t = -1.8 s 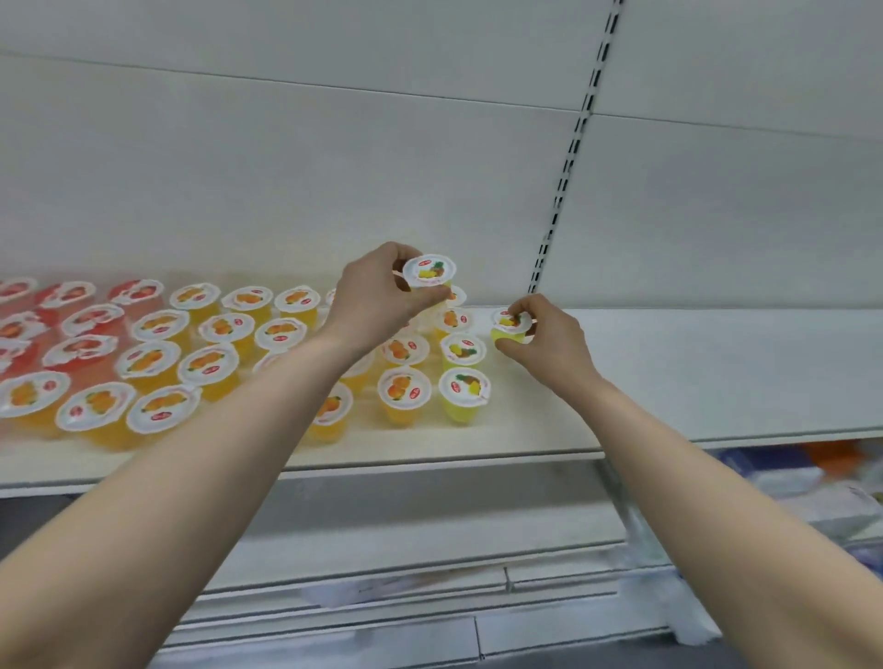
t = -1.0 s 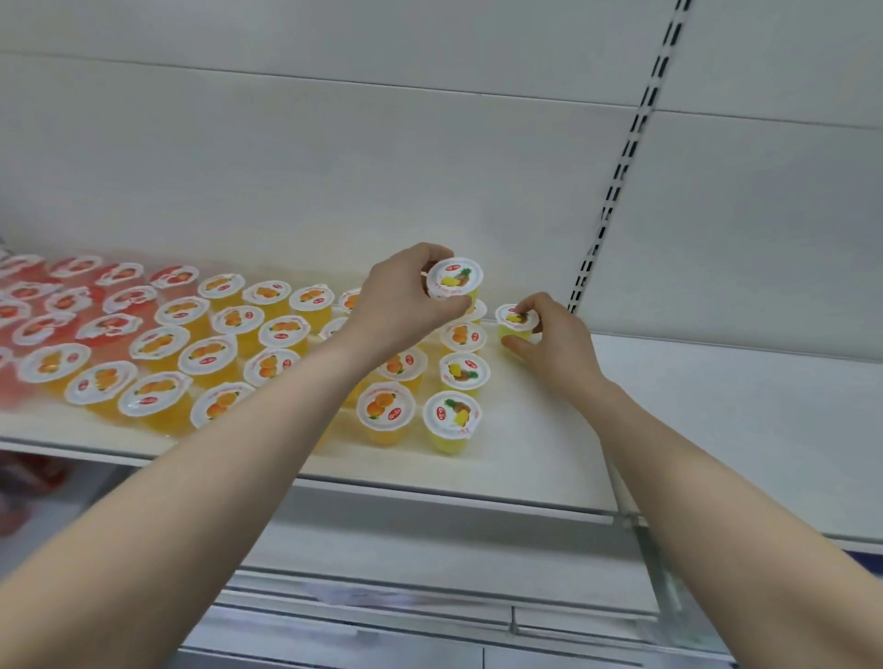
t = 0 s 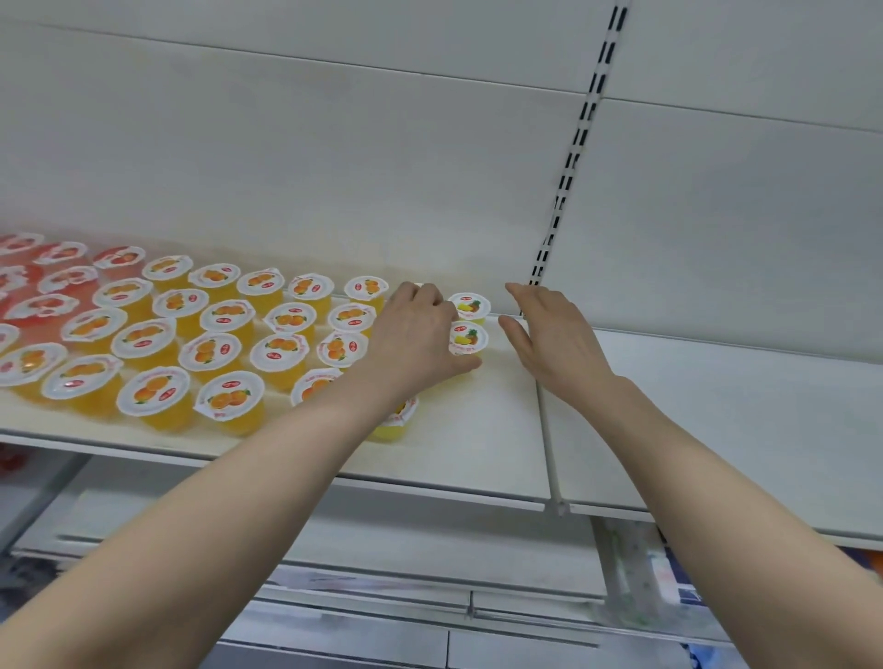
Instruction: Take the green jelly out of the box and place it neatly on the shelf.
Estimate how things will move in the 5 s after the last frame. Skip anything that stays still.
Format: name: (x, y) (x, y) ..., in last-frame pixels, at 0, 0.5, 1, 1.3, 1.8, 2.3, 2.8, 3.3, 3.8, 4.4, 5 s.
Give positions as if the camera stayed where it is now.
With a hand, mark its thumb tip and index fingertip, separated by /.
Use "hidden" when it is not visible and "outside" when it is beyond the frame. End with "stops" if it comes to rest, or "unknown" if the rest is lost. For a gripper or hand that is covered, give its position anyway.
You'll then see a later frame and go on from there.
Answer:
left hand: (482, 355)/(452, 315) (402, 320)/(385, 285) outside outside outside outside outside outside outside outside outside
right hand: (506, 320)/(513, 290) (454, 308)/(459, 278) (105, 358)/(122, 298) outside outside outside outside outside outside outside outside

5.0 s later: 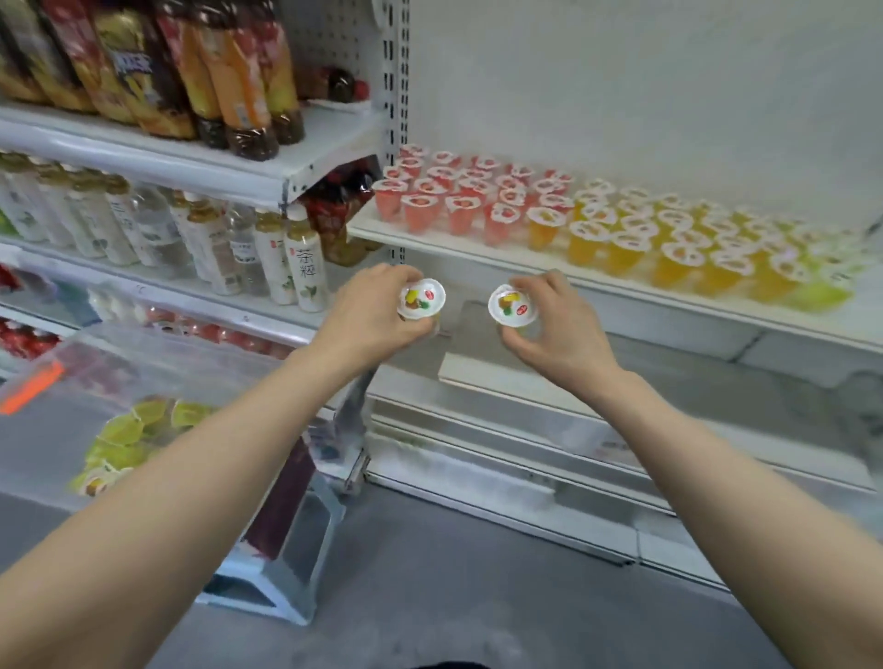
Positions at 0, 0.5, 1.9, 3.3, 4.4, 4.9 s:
green jelly cup: (512, 306) (879, 305) outside outside hidden hidden
green jelly cup: (421, 299) (738, 287) (840, 240) outside stops
left hand: (439, 322)/(422, 286) (768, 314)/(735, 268) (871, 255)/(839, 224) outside/(878, 274) (441, 372)/(399, 346) (200, 457)/(174, 446)
right hand: (505, 329)/(511, 288) (835, 325)/(852, 286) (864, 283)/(879, 269) outside (484, 341)/(460, 302) (266, 420)/(242, 398)

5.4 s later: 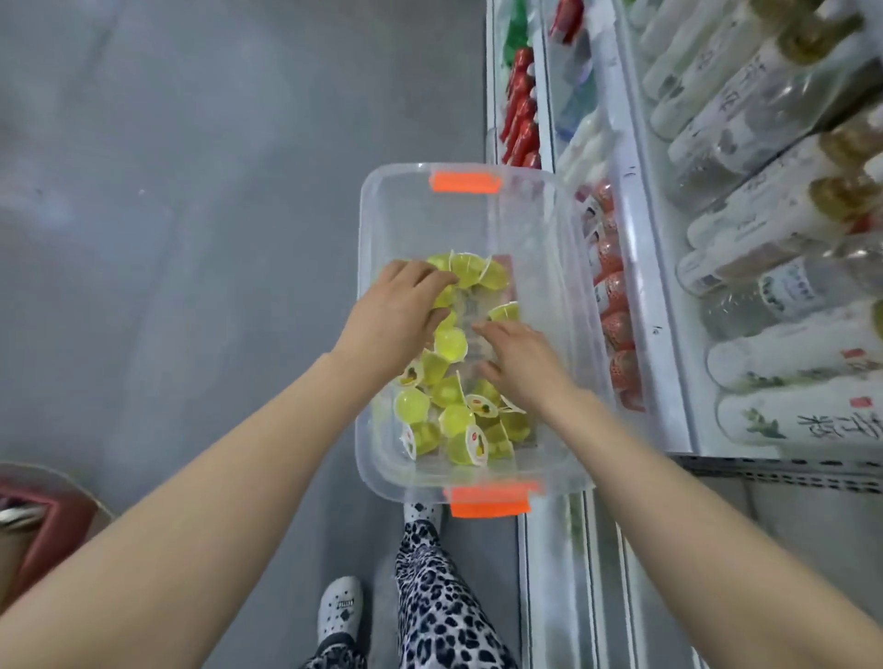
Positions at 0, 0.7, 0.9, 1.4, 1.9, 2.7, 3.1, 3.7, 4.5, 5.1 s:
green jelly cup: hidden (482, 348) (486, 348) (493, 353) (518, 355) outside hidden hidden hidden hidden
green jelly cup: hidden hidden hidden hidden (486, 293) outside hidden hidden hidden hidden
left hand: (439, 313)/(446, 281) (452, 279)/(465, 260) (458, 267)/(479, 247) (455, 282)/(479, 269) (474, 312)/(500, 277) outside unknown
right hand: (481, 359)/(473, 323) (483, 359)/(487, 328) (487, 361)/(488, 323) (484, 363)/(495, 345) (499, 364)/(525, 349) outside unknown

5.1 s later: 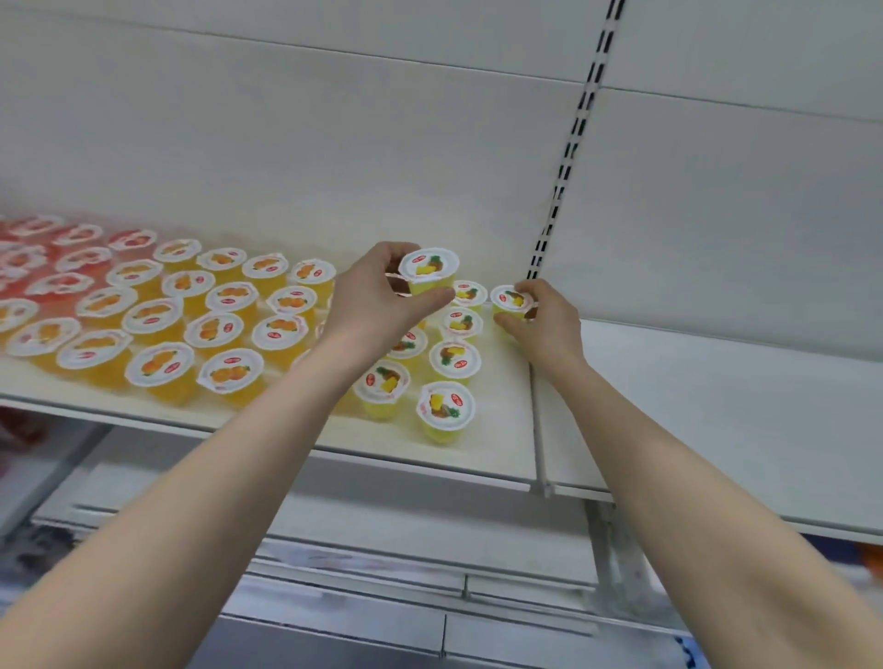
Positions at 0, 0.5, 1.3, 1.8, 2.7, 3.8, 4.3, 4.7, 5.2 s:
green jelly cup: (429, 270) (519, 313) (509, 331) stops
left hand: (450, 289)/(423, 251) (535, 336)/(506, 295) (508, 313)/(477, 284) (226, 315)/(208, 276) outside outside outside outside outside
right hand: (498, 317)/(515, 292) (555, 312)/(549, 273) (539, 293)/(533, 260) (324, 298)/(310, 252) outside outside outside outside outside

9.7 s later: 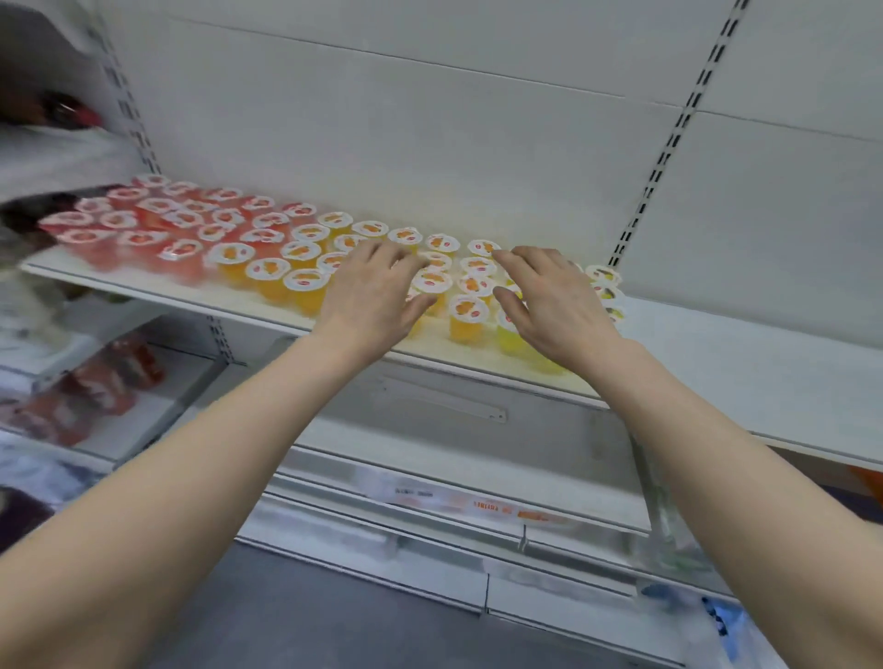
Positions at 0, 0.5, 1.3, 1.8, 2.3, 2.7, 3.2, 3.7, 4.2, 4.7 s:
left hand: (430, 297)/(417, 265) outside outside outside outside outside outside outside outside outside
right hand: (500, 288)/(504, 261) (84, 342)/(104, 298) outside outside outside outside outside outside outside outside

